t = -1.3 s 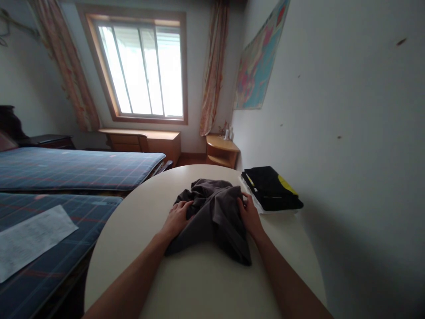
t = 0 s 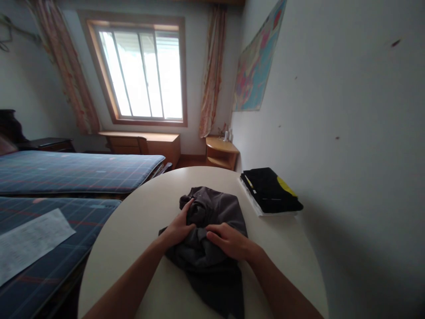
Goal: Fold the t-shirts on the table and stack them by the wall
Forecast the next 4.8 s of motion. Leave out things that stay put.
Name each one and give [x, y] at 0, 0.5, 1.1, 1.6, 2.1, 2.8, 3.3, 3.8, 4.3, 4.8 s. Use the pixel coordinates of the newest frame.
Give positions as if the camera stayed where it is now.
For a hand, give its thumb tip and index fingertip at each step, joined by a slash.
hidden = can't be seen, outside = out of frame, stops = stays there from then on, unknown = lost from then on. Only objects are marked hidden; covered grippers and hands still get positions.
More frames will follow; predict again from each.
dark gray t-shirt with black lettering: [209, 241] [205, 241] [201, 240] [198, 244] [198, 247] [196, 243] [196, 235] [197, 229] [195, 229] [194, 223]
left hand: [197, 224]/[196, 200] [179, 214]/[189, 200] [191, 212]/[190, 222] [182, 206]/[181, 205] [173, 212]/[171, 215] [180, 213]/[171, 219] [170, 202]/[170, 201] [184, 212]/[187, 206] [173, 225]/[177, 219] [164, 199]/[164, 198]
right hand: [206, 232]/[203, 239] [227, 212]/[226, 213] [230, 204]/[230, 217] [229, 215]/[232, 212] [239, 212]/[240, 210] [223, 228]/[230, 209] [241, 204]/[239, 202] [229, 210]/[226, 199] [243, 206]/[235, 200] [243, 191]/[238, 188]

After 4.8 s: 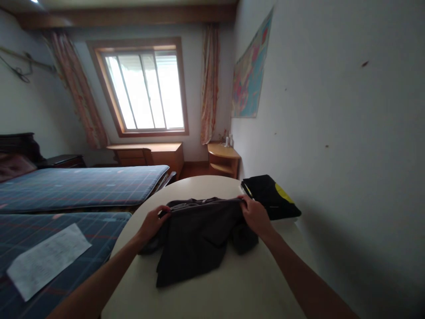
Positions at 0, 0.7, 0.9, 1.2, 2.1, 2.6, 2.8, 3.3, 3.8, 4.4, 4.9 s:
dark gray t-shirt with black lettering: [198, 234] [206, 245] [205, 242] [204, 233] [209, 237] [207, 231] [208, 230] [211, 229] [208, 230] [206, 236] [206, 260]
left hand: [170, 212]/[170, 211] [181, 240]/[185, 232] [167, 220]/[167, 221] [151, 223]/[145, 228] [161, 244]/[164, 239] [175, 239]/[178, 240] [174, 219]/[176, 219] [178, 233]/[183, 222] [163, 210]/[166, 210] [156, 233]/[158, 237] [170, 218]/[171, 215]
right hand: [241, 201]/[237, 198] [239, 239]/[234, 227] [248, 235]/[244, 236] [267, 250]/[269, 251] [273, 229]/[271, 225] [248, 257]/[235, 247] [244, 231]/[240, 228] [242, 229]/[240, 226] [248, 219]/[251, 224] [248, 237]/[245, 238] [242, 232]/[241, 233]

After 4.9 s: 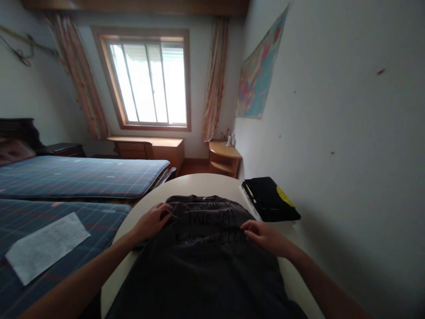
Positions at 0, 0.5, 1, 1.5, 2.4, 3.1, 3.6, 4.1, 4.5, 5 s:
dark gray t-shirt with black lettering: [206, 257] [205, 247] [204, 235] [205, 229] [204, 235] [198, 241] [186, 238] [191, 237] [190, 233] [190, 232]
left hand: [171, 214]/[172, 210] [172, 199]/[169, 192] [166, 184]/[165, 182] [188, 189]/[183, 178] [151, 207]/[153, 201] [146, 211]/[151, 201] [159, 208]/[160, 198] [194, 212]/[190, 203] stops
right hand: [243, 232]/[241, 233] [238, 203]/[236, 200] [235, 190]/[236, 188] [225, 185]/[226, 174] [185, 294]/[181, 266] outside/[143, 305] [193, 230]/[189, 227] [247, 203]/[245, 198] [249, 181]/[245, 180] [219, 204]/[212, 200]

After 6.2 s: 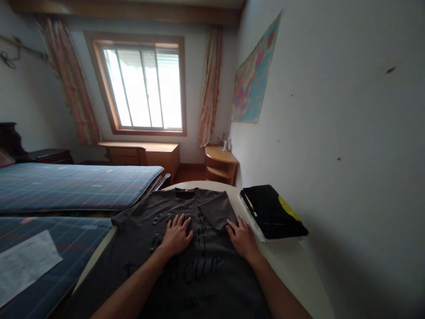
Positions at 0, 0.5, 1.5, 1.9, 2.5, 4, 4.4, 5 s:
dark gray t-shirt with black lettering: [182, 259] [178, 258] [180, 257] [181, 259] [178, 257] [158, 271] [162, 271] [163, 266]
left hand: [191, 231]/[191, 218] [219, 237]/[224, 230] [201, 207]/[203, 206] [208, 214]/[208, 206] [219, 242]/[223, 229] [180, 226]/[187, 214] [191, 226]/[200, 217] [209, 220]/[204, 216]
right hand: [228, 227]/[227, 220] [238, 227]/[236, 222] [239, 226]/[232, 218] [238, 226]/[231, 219] [235, 222]/[236, 223] outside unknown

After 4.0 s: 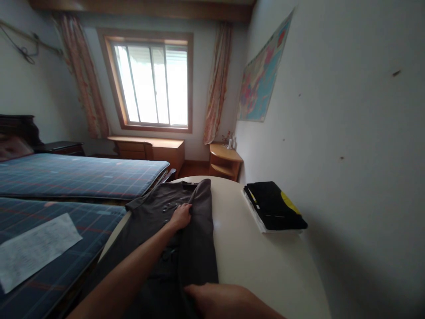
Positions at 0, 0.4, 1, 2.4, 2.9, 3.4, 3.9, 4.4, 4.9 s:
dark gray t-shirt with black lettering: [169, 250] [172, 251] [173, 247] [206, 249] [203, 244] [205, 232] [206, 232] [206, 229] [212, 232]
left hand: [188, 214]/[193, 205] [198, 214]/[206, 208] [215, 211]/[209, 207] [178, 201]/[174, 196] [164, 203]/[163, 197] [165, 195]/[165, 185] [162, 194]/[160, 183] [169, 189]/[170, 180] [190, 209]/[196, 204]

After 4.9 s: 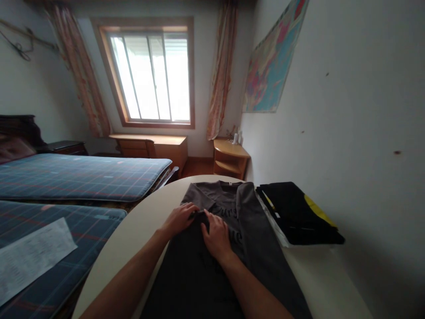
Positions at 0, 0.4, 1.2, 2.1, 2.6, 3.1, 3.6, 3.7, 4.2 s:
dark gray t-shirt with black lettering: [221, 248] [220, 250] [218, 251] [217, 249] [219, 248] [223, 242] [234, 249] [236, 250] [244, 262]
left hand: [193, 216]/[201, 210] [182, 223]/[188, 214] [178, 218]/[182, 210] [176, 217]/[178, 215] [184, 216]/[187, 212] [188, 228]/[189, 224] [212, 245]/[217, 231] [221, 266]/[227, 239] outside/[237, 276]
right hand: [204, 223]/[205, 210] [203, 223]/[205, 209] [211, 203]/[217, 196] [184, 225]/[183, 212] [188, 200]/[191, 201] [195, 201]/[197, 193] [215, 190]/[215, 185] [222, 193]/[223, 186] [229, 209]/[228, 199]

